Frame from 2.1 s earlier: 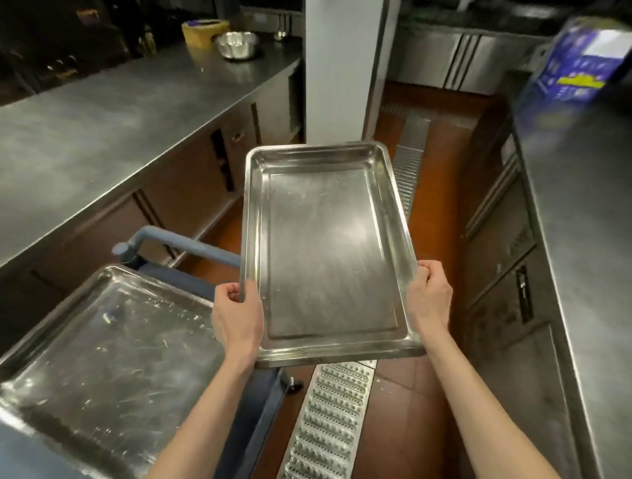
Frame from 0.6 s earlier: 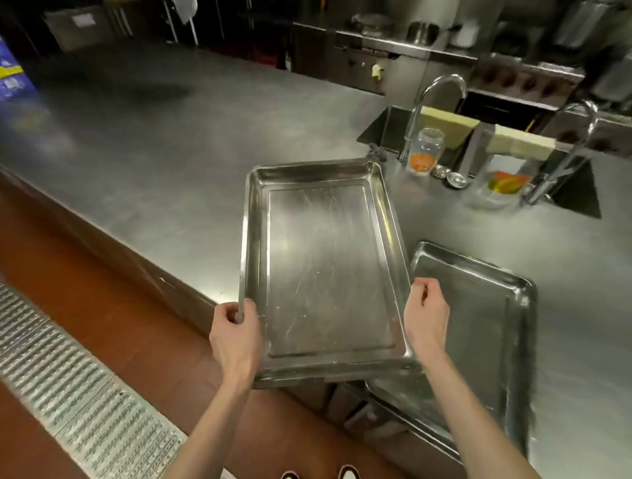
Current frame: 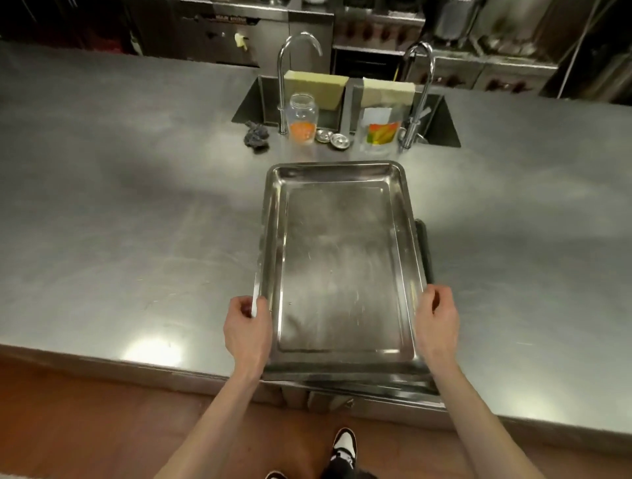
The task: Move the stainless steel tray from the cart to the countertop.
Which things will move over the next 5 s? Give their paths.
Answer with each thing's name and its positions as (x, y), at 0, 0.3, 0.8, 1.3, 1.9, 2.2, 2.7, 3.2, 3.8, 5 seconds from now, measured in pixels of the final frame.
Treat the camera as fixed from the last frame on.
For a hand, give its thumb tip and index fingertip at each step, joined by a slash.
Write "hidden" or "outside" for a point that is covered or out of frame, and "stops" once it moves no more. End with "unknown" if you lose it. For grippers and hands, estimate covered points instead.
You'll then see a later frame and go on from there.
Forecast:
stainless steel tray: (341, 265) (371, 274) (380, 286) (380, 291) (379, 293) (379, 293) (377, 295) (377, 295) (377, 295) hidden
left hand: (258, 301)/(257, 302) (293, 303)/(292, 303) (308, 310)/(308, 312) (309, 315)/(310, 317) (309, 317)/(306, 319) (303, 321)/(304, 320) (302, 301)/(304, 293) (247, 252)/(248, 231) outside unknown
right hand: (432, 290)/(421, 292) (456, 307)/(446, 308) (446, 320)/(447, 318) (445, 326)/(443, 324) (439, 326)/(444, 325) (441, 326)/(443, 325) (454, 312)/(448, 308) (427, 237)/(415, 213) (202, 204)/(181, 182) unknown

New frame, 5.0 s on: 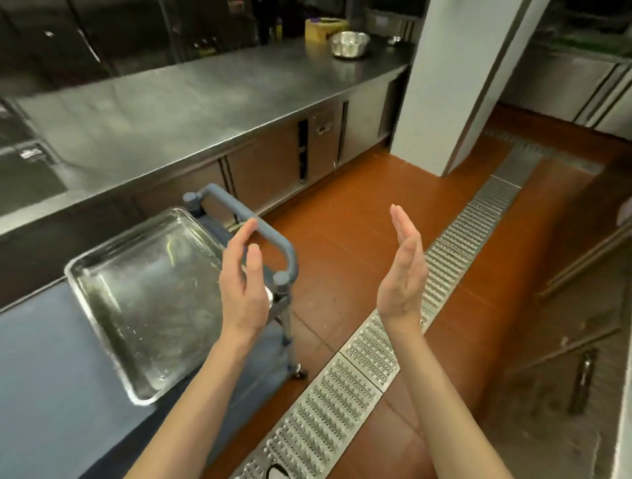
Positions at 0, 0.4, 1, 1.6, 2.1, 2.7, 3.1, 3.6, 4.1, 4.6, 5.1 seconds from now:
stainless steel tray: (163, 296) (163, 296) (163, 296) (163, 296) (168, 286) (165, 285) (158, 275) (167, 240) (236, 228) (362, 253) (534, 343)
left hand: (253, 246)/(255, 223) (135, 263)/(136, 240) (101, 309)/(93, 300) (121, 360)/(104, 351) (115, 374)/(100, 366) (110, 361)/(102, 360) (93, 348)/(85, 354) (94, 292)/(91, 297) (169, 257)/(166, 258) (287, 259)/(283, 260) (424, 308)/(418, 308)
right hand: (413, 237)/(398, 212) (277, 219)/(268, 201) (224, 235)/(220, 227) (236, 267)/(237, 261) (235, 271)/(241, 262) (231, 262)/(239, 261) (226, 250)/(234, 255) (248, 229)/(253, 239) (315, 244)/(317, 250) (447, 298)/(441, 308) outside

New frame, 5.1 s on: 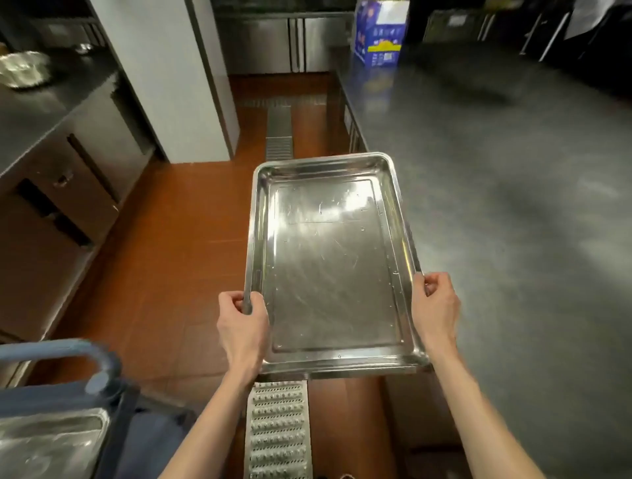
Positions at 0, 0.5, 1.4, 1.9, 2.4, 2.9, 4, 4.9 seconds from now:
stainless steel tray: (331, 261) (476, 284) outside outside outside outside outside outside
left hand: (252, 294)/(249, 297) (387, 287)/(382, 287) (573, 358)/(563, 352) (630, 457)/(624, 450) outside outside outside/(603, 476) outside
right hand: (421, 275)/(421, 283) (580, 334)/(573, 344) outside outside outside outside outside outside

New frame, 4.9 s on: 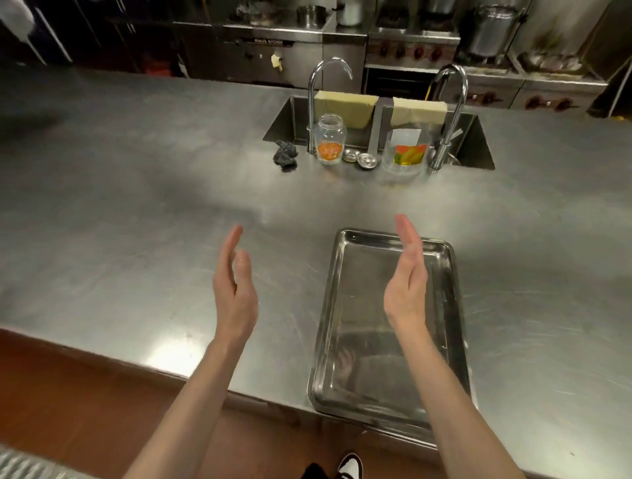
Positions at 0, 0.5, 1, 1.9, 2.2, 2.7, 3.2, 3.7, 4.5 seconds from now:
left hand: (242, 252)/(241, 229) outside outside unknown
right hand: (409, 241)/(399, 219) (145, 227)/(147, 201) outside unknown

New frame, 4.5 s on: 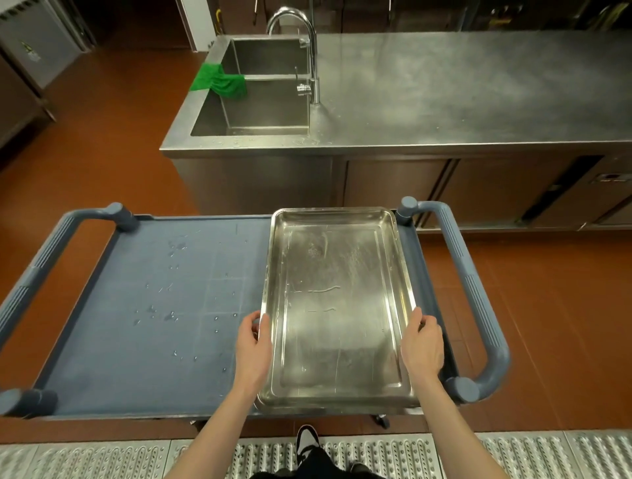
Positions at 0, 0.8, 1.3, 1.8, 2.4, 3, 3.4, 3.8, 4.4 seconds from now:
stainless steel tray: (336, 304) (335, 284) (380, 267) (497, 336) outside outside hidden hidden hidden
left hand: (266, 316)/(265, 312) (261, 284)/(259, 283) (306, 256)/(303, 259) (432, 310)/(424, 305) outside outside unknown
right hand: (418, 311)/(413, 324) (425, 296)/(407, 316) (503, 299)/(478, 322) outside unknown

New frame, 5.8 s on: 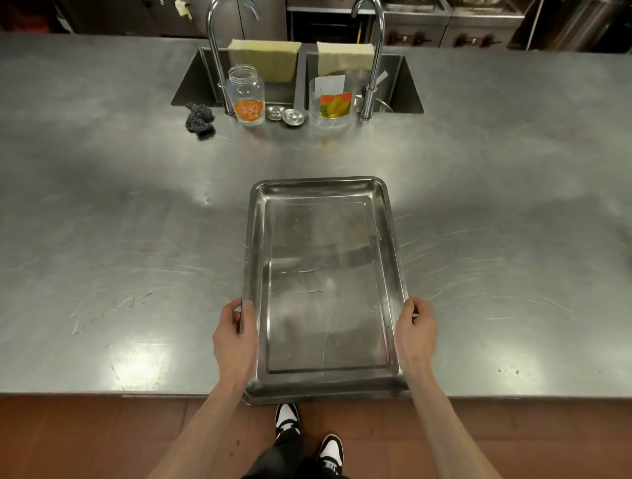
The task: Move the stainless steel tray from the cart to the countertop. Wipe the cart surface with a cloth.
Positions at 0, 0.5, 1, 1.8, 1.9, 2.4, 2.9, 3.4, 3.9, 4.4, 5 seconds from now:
stainless steel tray: (323, 282) (323, 285) (327, 287) (335, 304) (335, 304) (335, 304) (335, 304) (335, 304) hidden hidden hidden
left hand: (247, 302)/(248, 301) (248, 301)/(248, 297) (257, 306)/(252, 299) (245, 273)/(246, 262) (239, 261)/(243, 248) (188, 216)/(191, 181) (281, 145)/(287, 105) (630, 178)/outside outside unknown
right hand: (412, 302)/(406, 299) (401, 305)/(404, 302) (400, 309)/(405, 302) (419, 294)/(419, 281) (426, 283)/(423, 267) (466, 198)/(441, 150) outside/(617, 76) outside unknown

